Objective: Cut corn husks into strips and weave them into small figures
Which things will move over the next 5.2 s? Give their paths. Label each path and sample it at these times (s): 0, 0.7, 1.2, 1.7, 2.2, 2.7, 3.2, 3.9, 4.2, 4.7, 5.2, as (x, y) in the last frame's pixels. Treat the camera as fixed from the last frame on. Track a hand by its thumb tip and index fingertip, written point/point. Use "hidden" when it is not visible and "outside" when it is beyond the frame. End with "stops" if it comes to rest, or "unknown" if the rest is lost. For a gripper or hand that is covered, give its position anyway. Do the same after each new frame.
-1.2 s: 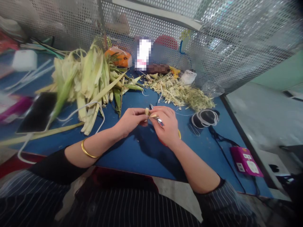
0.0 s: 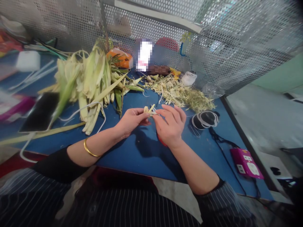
small woven corn husk figure: (149, 112) (152, 113) (151, 116) (150, 117) (153, 125) (157, 128) (156, 130) (147, 111) (149, 111) (146, 110) (149, 113)
left hand: (153, 114)/(151, 117) (155, 115)/(151, 120) (153, 119)/(153, 123) (152, 120)/(149, 127) (150, 126)/(147, 132) (161, 133)/(152, 137) (160, 132)/(153, 138) (152, 111)/(151, 117) (155, 115)/(154, 115) (152, 110)/(150, 110) (154, 115)/(151, 116)
right hand: (156, 117)/(153, 117) (159, 112)/(156, 110) (155, 119)/(155, 123) (153, 117)/(154, 120) (154, 117)/(153, 121) (154, 115)/(154, 118) (153, 116)/(152, 118) (147, 121)/(147, 126) (151, 120)/(151, 128) (150, 123)/(151, 131) (154, 116)/(155, 121)

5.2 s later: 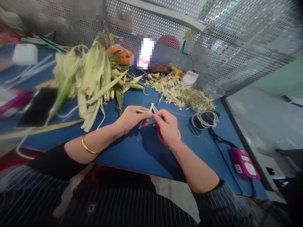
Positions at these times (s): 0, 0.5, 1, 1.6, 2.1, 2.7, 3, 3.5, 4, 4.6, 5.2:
small woven corn husk figure: (150, 112) (151, 119) (152, 121) (153, 125) (153, 120) (153, 115) (149, 108) (149, 108) (150, 110) (147, 109) (150, 119)
left hand: (155, 113)/(151, 114) (155, 116)/(153, 119) (159, 121)/(155, 124) (158, 130)/(155, 132) (157, 116)/(154, 124) (157, 113)/(154, 119) (154, 111)/(153, 111) (152, 110)/(150, 107) (152, 111)/(149, 116) (151, 107)/(148, 114) (155, 122)/(150, 125)
right hand: (154, 115)/(155, 120) (155, 112)/(156, 115) (154, 114)/(156, 117) (153, 116)/(154, 120) (160, 108)/(157, 111) (163, 109)/(162, 109) (148, 117)/(148, 122) (150, 118)/(150, 124) (152, 115)/(152, 121) (154, 112)/(152, 121) (156, 113)/(156, 118)

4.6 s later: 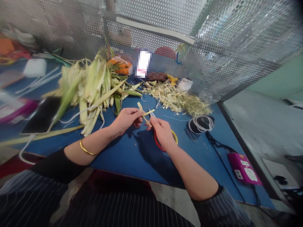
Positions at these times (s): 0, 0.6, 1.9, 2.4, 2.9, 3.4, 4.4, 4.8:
small woven corn husk figure: (144, 115) (146, 124) (149, 127) (150, 129) (147, 123) (149, 120) (143, 111) (150, 119)
left hand: (147, 113)/(144, 119) (152, 127)/(147, 130) (153, 128)/(147, 133) (153, 134)/(144, 139) (151, 117)/(148, 128) (153, 122)/(150, 126) (146, 113)/(147, 111) (144, 108)/(151, 119)
right hand: (150, 117)/(148, 126) (153, 118)/(152, 123) (151, 119)/(153, 123) (149, 122)/(149, 127) (156, 113)/(154, 117) (158, 112)/(155, 113) (144, 119)/(144, 128) (155, 112)/(154, 115)

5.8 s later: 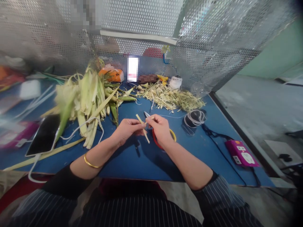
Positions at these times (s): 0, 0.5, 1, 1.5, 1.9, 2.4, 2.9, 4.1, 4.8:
small woven corn husk figure: (144, 127) (138, 118) (142, 124) (145, 132) (144, 124) (140, 121) (139, 119) (136, 126) (135, 125)
narrow green corn husk strip: hidden hidden hidden hidden hidden hidden hidden (126, 99) (127, 111)
left hand: (148, 124)/(146, 127) (142, 119)/(141, 119) (143, 118)/(143, 125) (149, 131)/(147, 136) (146, 122)/(145, 126) (141, 119)/(143, 120) (141, 118)/(142, 118) (125, 112)/(126, 112) (94, 101)/(93, 98)
right hand: (147, 118)/(148, 121) (142, 124)/(144, 131) (150, 117)/(148, 115) (144, 123)/(146, 125) (155, 111)/(151, 114) (143, 124)/(144, 128) (145, 123)/(142, 124) (143, 126)/(141, 120) (142, 126)/(140, 122)

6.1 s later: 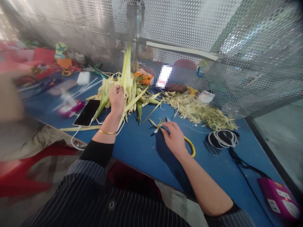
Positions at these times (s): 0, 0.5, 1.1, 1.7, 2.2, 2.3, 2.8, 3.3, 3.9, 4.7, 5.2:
large yellow-green corn husk: (126, 73) (171, 98) (172, 103) (162, 104) (166, 99) (160, 96) (129, 82) (128, 85) stops
wide pale corn husk strip: hidden hidden hidden hidden (174, 109) (175, 97) (182, 103) (156, 110) (159, 110) (218, 117) (227, 129)
left hand: (122, 87)/(127, 88) (156, 109)/(157, 110) (160, 113)/(161, 114) (160, 118)/(159, 115) (157, 113)/(156, 112) (152, 108)/(152, 107) (133, 91)/(129, 85) (162, 116)/(161, 116) (149, 100)/(149, 104) (154, 112)/(152, 114) (193, 115)/(195, 108)
right hand: (163, 129)/(162, 126) (174, 112)/(174, 110) (165, 116)/(170, 112) (171, 116)/(168, 113) (179, 113)/(177, 113) (183, 111)/(182, 110) (185, 114)/(188, 107) (166, 127)/(165, 120) (174, 120)/(174, 126) (229, 117)/(223, 115) (258, 128)/(255, 125)

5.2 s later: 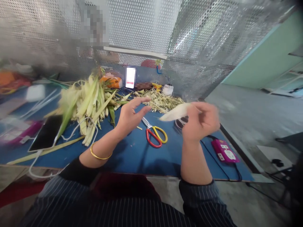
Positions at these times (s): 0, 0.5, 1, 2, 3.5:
wide pale corn husk strip: (175, 113) (145, 108) (137, 94) (142, 100) (141, 105)
scissors with red and yellow handles: (152, 131) (152, 131) (157, 126) (155, 114) (155, 118)
left hand: (150, 108)/(151, 102) (145, 109)/(144, 111) (138, 95)/(135, 98) (145, 101)/(141, 104) (147, 98)/(144, 97)
right hand: (189, 107)/(189, 105) (159, 124)/(161, 122) (159, 131)/(157, 124) (151, 113)/(150, 113) (156, 120)/(156, 115)

